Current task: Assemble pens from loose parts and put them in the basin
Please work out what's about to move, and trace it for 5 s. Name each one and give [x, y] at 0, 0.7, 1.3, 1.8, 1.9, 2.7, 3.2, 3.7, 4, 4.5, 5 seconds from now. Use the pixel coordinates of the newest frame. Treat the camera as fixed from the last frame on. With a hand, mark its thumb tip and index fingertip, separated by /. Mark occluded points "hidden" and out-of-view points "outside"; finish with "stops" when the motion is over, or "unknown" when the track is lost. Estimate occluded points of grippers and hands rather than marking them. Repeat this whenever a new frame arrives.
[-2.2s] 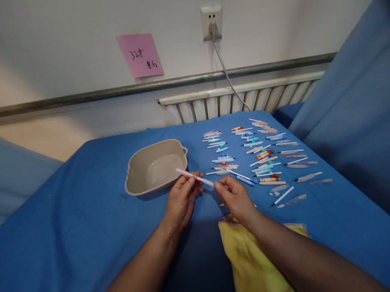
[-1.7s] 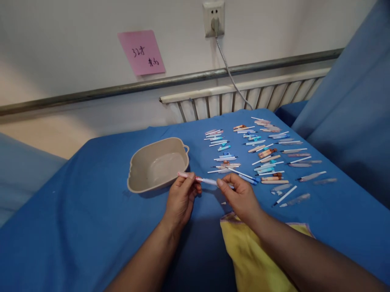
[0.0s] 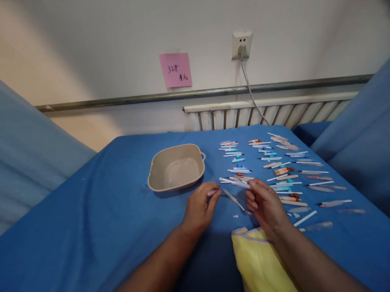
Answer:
pink patterned pen barrel: [211, 193] [216, 192] [216, 184] [214, 187] [212, 185] [214, 187] [209, 188] [206, 189] [201, 186] [207, 187] [207, 188]
pale blue pen front with white refill: [240, 184] [238, 185] [241, 182] [242, 180] [242, 180] [237, 180] [230, 185] [225, 195] [225, 196] [227, 198] [225, 202]
left hand: [220, 193]/[223, 190] [222, 193]/[227, 189] [219, 185]/[224, 184] [213, 184]/[217, 183] [211, 183]/[214, 183] [213, 185]/[214, 186] [220, 189]/[218, 182] [219, 185]/[220, 186] [213, 181]/[211, 184] [219, 185]/[216, 190] [221, 187]/[215, 192]
right hand: [250, 181]/[252, 188] [249, 182]/[251, 188] [251, 180]/[252, 186] [248, 183]/[247, 180] [248, 183]/[247, 179] [246, 184]/[247, 184] [239, 189]/[240, 190] [232, 197]/[230, 201] [232, 199]/[230, 201] [231, 200]/[231, 202] [229, 205]/[223, 195]

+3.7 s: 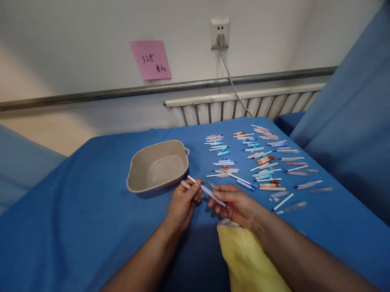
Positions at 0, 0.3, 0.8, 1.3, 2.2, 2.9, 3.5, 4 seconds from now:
pink patterned pen barrel: [188, 187] [182, 185] [189, 185] [189, 186] [185, 184] [181, 176] [185, 178] [189, 180]
left hand: [201, 181]/[203, 182] [194, 178]/[194, 182] [201, 182]/[199, 187] [203, 183]/[198, 190] [195, 179]/[201, 178] [183, 174]/[186, 173] [188, 175]/[190, 175] [196, 180]/[196, 178]
right hand: [214, 193]/[212, 196] [214, 194]/[213, 197] [213, 195]/[214, 197] [211, 200]/[206, 191] [212, 194]/[206, 189] [212, 195]/[206, 191] stops

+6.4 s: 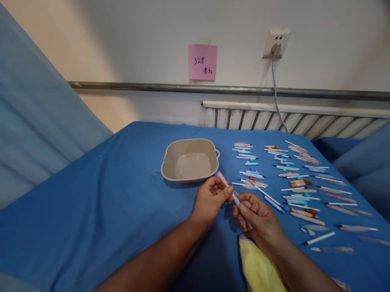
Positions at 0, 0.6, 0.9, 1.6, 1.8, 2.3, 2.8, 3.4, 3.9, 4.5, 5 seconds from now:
pale blue pen front with white refill: [237, 200] [237, 199] [237, 199] [238, 199] [238, 199] [239, 198] [245, 206] [243, 201] [245, 203] [243, 201] [241, 198]
left hand: [235, 188]/[228, 187] [236, 188]/[230, 186] [237, 187]/[232, 185] [237, 188]/[232, 186] [237, 188]/[232, 187] [237, 187]/[232, 189] [238, 186]/[233, 190] [239, 188]/[233, 190] [241, 191]/[237, 192] [240, 191]/[235, 188] [239, 190]/[235, 187]
right hand: [240, 205]/[239, 203] [238, 204]/[240, 202] [239, 205]/[240, 201] [240, 203]/[243, 202] [239, 203]/[243, 202] [244, 202]/[244, 202] [247, 198]/[243, 201] [246, 198]/[246, 201] [243, 206]/[245, 203] [245, 196]/[242, 209] [244, 200]/[247, 209]

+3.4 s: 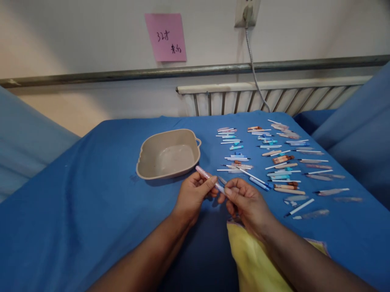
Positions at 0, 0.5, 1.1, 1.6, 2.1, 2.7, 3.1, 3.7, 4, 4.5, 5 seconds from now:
pink patterned pen barrel: [206, 175] [207, 176] [207, 176] [206, 175] [208, 174] [208, 170] [208, 168] [206, 164] [203, 166] stops
pale blue pen front with white refill: [223, 191] [226, 192] [225, 190] [223, 188] [226, 188] [222, 185] [227, 185] [224, 179] [220, 178] [221, 180] [220, 183]
left hand: [219, 179]/[213, 181] [221, 181]/[218, 182] [220, 181]/[216, 179] [219, 180]/[216, 177] [219, 179]/[215, 177] [217, 176]/[215, 175] [220, 178]/[216, 175] [219, 175]/[212, 170] [218, 176]/[212, 172] [215, 173]/[209, 170] [214, 176]/[215, 175]
right hand: [226, 188]/[228, 189] [223, 197]/[227, 192] [226, 185]/[225, 198] [225, 189]/[230, 197] [224, 187]/[229, 190] [225, 176]/[222, 192] [227, 174]/[222, 188] [221, 180]/[225, 182] [222, 176]/[224, 186] [220, 182]/[225, 186] [225, 179]/[225, 191]

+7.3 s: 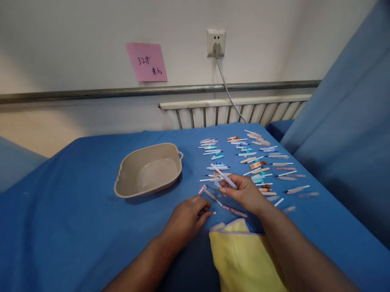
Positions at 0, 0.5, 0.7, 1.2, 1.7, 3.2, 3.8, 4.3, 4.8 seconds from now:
pale blue pen front with white refill: [228, 180] [216, 190] [215, 192] [216, 188] [212, 189] [204, 198] stops
light blue pen barrel with dark blue end: [220, 195] [209, 200] [207, 202] [196, 202] [189, 197] [188, 193] [186, 192] [185, 193] [189, 188]
left hand: [210, 215]/[212, 212] [211, 206]/[209, 197] [210, 205]/[206, 201] [200, 203]/[201, 199] [193, 189]/[194, 190] [198, 194]/[196, 192] [194, 191]/[191, 188] [195, 192]/[192, 187] [201, 195]/[201, 187]
right hand: [220, 191]/[222, 190] [208, 203]/[212, 203] [207, 204]/[211, 204] [211, 199]/[214, 202] [217, 189]/[212, 201] [210, 200]/[210, 204] [206, 195]/[205, 208] [206, 196]/[203, 210] [205, 196]/[203, 206]

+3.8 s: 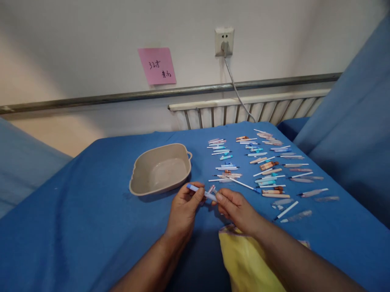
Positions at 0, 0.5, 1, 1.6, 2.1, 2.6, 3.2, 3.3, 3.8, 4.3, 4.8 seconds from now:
pale blue pen front with white refill: [212, 197] [211, 200] [213, 198] [211, 203] [196, 204] [197, 192] [195, 191] [196, 189] [198, 191] [214, 195] [216, 199]
light blue pen barrel with dark blue end: [196, 190] [195, 191] [198, 186] [221, 198] [221, 198] [222, 197] [211, 196] [211, 196] [220, 194] [231, 185] [231, 186]
left hand: [204, 189]/[201, 186] [205, 191]/[201, 186] [211, 194]/[210, 185] [216, 208]/[223, 204] [211, 207]/[211, 195] [206, 191]/[201, 190] [204, 193]/[197, 189] [205, 193]/[199, 184] [205, 191]/[203, 190] [216, 199]/[216, 196] [217, 201]/[215, 210]
right hand: [215, 194]/[215, 207] [215, 195]/[213, 208] [214, 195]/[213, 205] [222, 204]/[211, 192] [220, 200]/[218, 200] [218, 197]/[219, 198] [214, 197]/[217, 204] [214, 195]/[218, 205] [218, 195]/[217, 196] [225, 191]/[222, 183] [223, 191]/[222, 191]

